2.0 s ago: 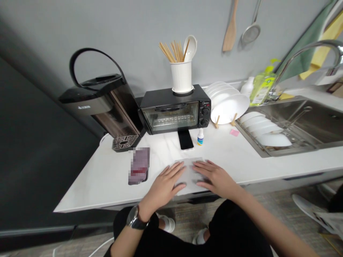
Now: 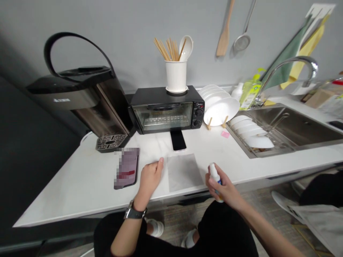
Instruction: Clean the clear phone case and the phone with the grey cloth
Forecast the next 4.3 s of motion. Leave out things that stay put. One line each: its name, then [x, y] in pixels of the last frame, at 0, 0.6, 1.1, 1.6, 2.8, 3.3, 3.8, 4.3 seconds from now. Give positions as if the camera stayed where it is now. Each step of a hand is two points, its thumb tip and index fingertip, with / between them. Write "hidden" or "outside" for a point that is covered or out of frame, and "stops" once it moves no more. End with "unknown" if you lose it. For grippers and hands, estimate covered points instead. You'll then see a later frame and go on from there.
small white spray bottle with blue label: [216, 182] [195, 165] [193, 163] [193, 163] [209, 195] [211, 135] stops
left hand: [162, 159]/[162, 174] [162, 160]/[163, 173] [163, 160]/[164, 173] [163, 160]/[163, 173] [206, 182]/[202, 175] [180, 175]/[179, 168] [185, 140]/[172, 136] [177, 148]/[178, 134]
right hand: [209, 178]/[209, 177] [191, 167]/[182, 158] [191, 164]/[184, 160] [192, 164]/[186, 162] [204, 197]/[194, 188] [206, 139]/[214, 123] [215, 145]/[218, 136] [184, 130]/[179, 131]

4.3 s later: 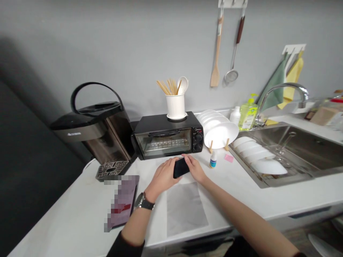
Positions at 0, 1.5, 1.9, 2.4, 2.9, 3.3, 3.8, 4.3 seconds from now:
grey cleaning cloth: [185, 207] [185, 207] [185, 207] [185, 207] [185, 207] [185, 207] [185, 207] [210, 192]
black smartphone: [181, 167] [181, 163] [181, 162] [163, 158] [182, 166] [181, 167] [176, 169] [176, 169]
clear phone case: [181, 168] [182, 163] [182, 162] [183, 173] [186, 173] [182, 168] [172, 184] [182, 192]
left hand: [180, 176]/[181, 159] [183, 170]/[176, 153] [184, 168]/[177, 150] [171, 158]/[162, 146] [183, 173]/[184, 159] [185, 180]/[183, 159] [172, 198]/[165, 178] [173, 211]/[166, 185]
right hand: [185, 156]/[181, 157] [189, 154]/[184, 162] [186, 155]/[183, 159] [190, 154]/[189, 160] [191, 154]/[190, 161] [190, 156]/[188, 159] [189, 175]/[186, 175] [216, 181]/[219, 186]

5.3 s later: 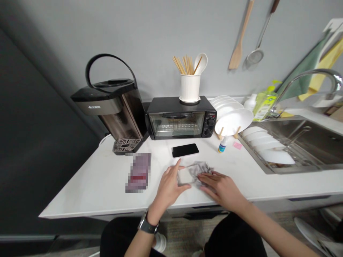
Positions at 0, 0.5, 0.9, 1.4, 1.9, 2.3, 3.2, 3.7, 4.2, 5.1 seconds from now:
grey cleaning cloth: [202, 173] [189, 176] [197, 169] [204, 169] [203, 170] [187, 176] [195, 171] [198, 172] [206, 169] [200, 175]
right hand: [202, 189]/[197, 179] [184, 197]/[181, 184] [188, 186]/[190, 171] [200, 181]/[198, 171] [201, 182]/[198, 173] [187, 198]/[184, 185] [187, 189]/[188, 173] [194, 187]/[195, 172] [201, 184]/[200, 171] [199, 194]/[195, 184]

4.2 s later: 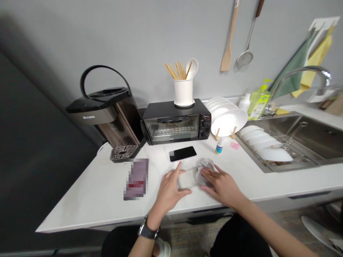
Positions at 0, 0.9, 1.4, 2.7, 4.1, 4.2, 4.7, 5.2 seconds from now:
grey cleaning cloth: [204, 172] [198, 179] [187, 178] [192, 175] [195, 180] [204, 180] [201, 176] [201, 178]
right hand: [199, 188]/[197, 174] [197, 199]/[193, 189] [177, 205]/[177, 190] [200, 193]/[191, 186] [192, 196]/[189, 188] [199, 188]/[197, 181] [198, 188]/[195, 183] [199, 191]/[195, 185]

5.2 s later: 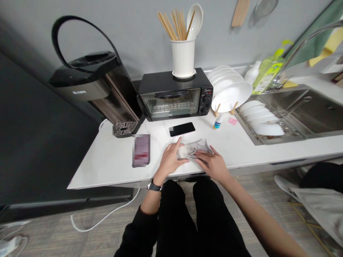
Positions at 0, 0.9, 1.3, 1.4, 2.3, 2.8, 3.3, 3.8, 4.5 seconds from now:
grey cleaning cloth: [197, 150] [186, 153] [197, 147] [187, 151] [200, 147] [200, 149] [191, 151] [184, 151] [188, 150]
right hand: [196, 160]/[192, 155] [180, 165]/[179, 156] [192, 156]/[192, 148] [181, 163]/[181, 154] [195, 156]/[194, 147] [196, 161]/[194, 150] [195, 152]/[192, 150] [185, 160]/[180, 154] [184, 162]/[179, 151]

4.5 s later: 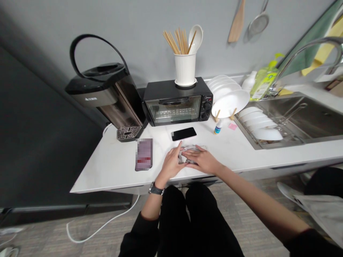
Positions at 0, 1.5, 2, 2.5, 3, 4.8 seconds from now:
grey cleaning cloth: [190, 154] [194, 152] [186, 153] [191, 156] [206, 152] [190, 154]
right hand: [187, 167]/[182, 156] [194, 164]/[189, 153] [182, 168]/[178, 159] [189, 173]/[185, 160] [202, 162]/[198, 155] [186, 168]/[179, 162]

